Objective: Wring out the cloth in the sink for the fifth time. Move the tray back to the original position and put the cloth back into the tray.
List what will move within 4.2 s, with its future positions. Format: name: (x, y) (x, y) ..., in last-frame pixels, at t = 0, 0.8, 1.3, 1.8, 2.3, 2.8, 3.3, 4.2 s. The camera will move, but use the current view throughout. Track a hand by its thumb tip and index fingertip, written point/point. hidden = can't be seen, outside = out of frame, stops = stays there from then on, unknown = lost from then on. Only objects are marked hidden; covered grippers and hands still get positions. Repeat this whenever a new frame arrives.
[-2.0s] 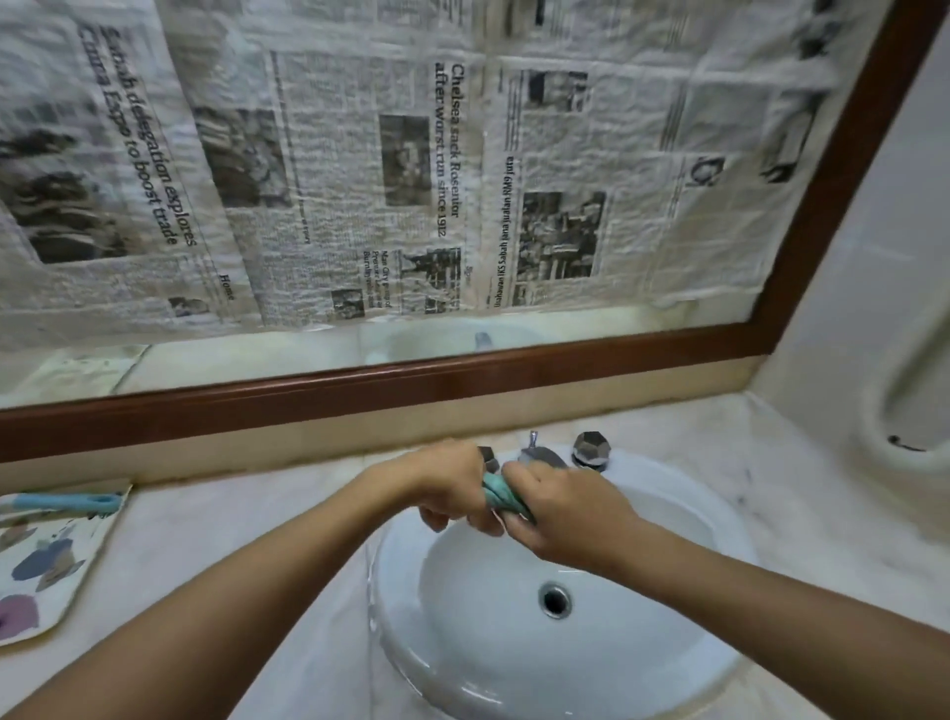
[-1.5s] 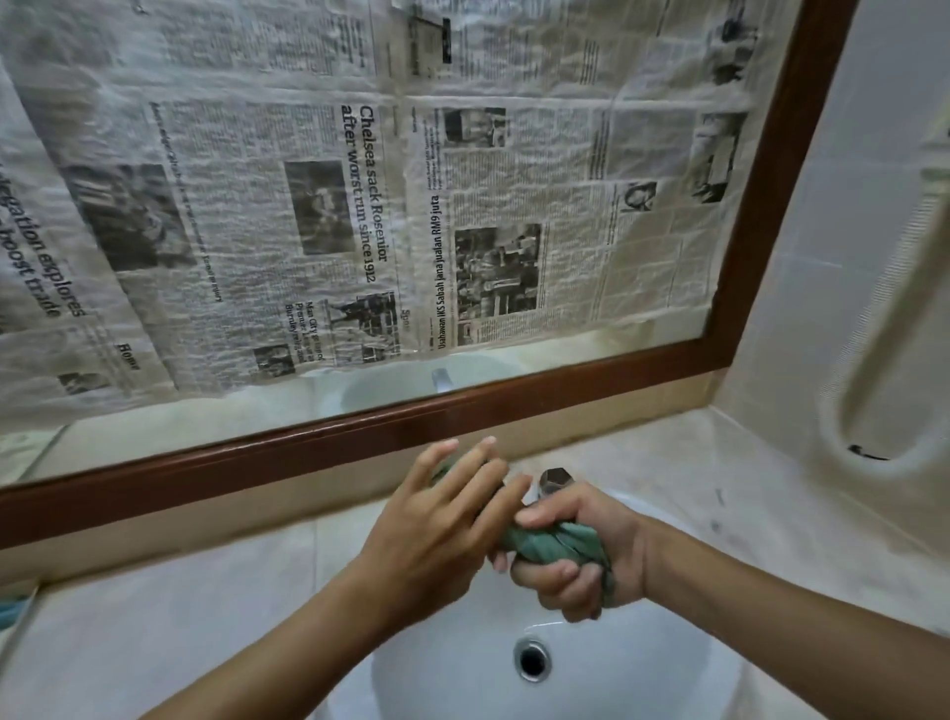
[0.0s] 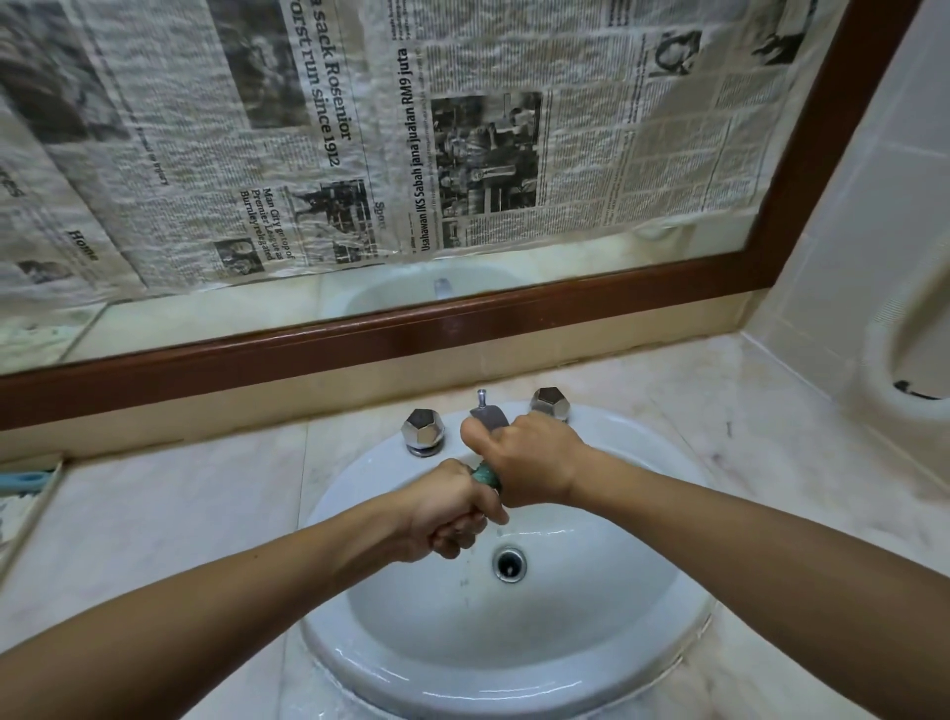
green cloth: (485, 475) (465, 540) (383, 629) outside outside stops
left hand: (498, 522)/(468, 503) (419, 519)/(414, 487) (377, 622)/(350, 608) outside outside outside outside outside
right hand: (516, 496)/(479, 439) (476, 522)/(448, 552) (397, 639)/(388, 637) outside outside outside outside outside

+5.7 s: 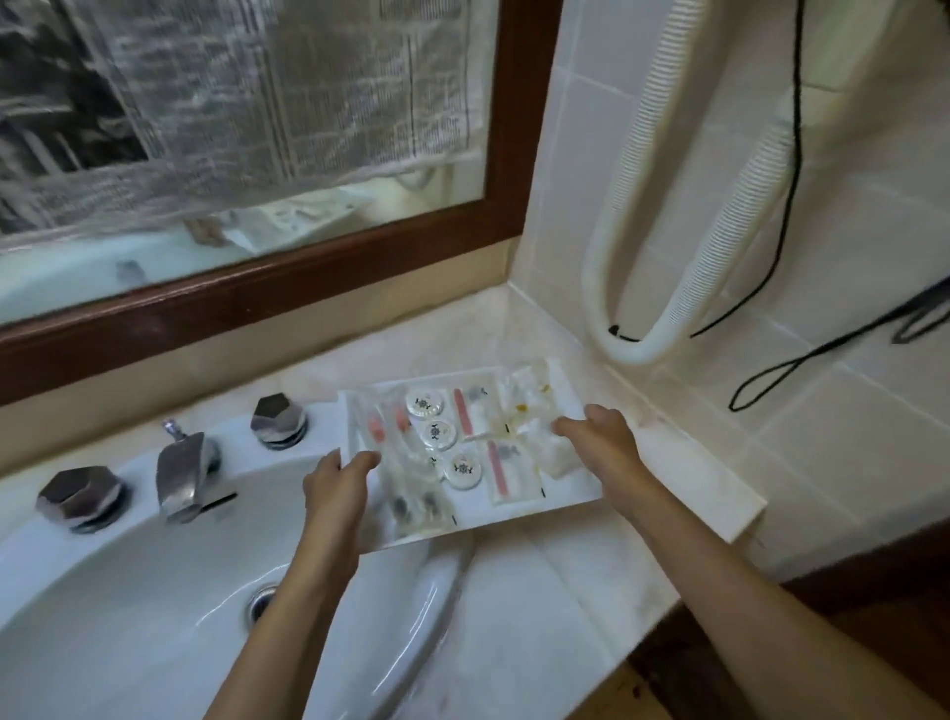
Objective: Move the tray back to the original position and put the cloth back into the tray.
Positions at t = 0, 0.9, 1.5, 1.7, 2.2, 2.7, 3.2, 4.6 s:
white tray of toiletries: (468, 448) (450, 338) (467, 332) (467, 332) hidden hidden hidden hidden
left hand: (371, 452)/(365, 446) (415, 348)/(394, 364) (404, 479)/(402, 450) (312, 689)/(294, 653) outside unknown
right hand: (553, 419)/(565, 415) (488, 310)/(515, 305) (475, 430)/(467, 414) (423, 559)/(402, 546) outside outside outside outside

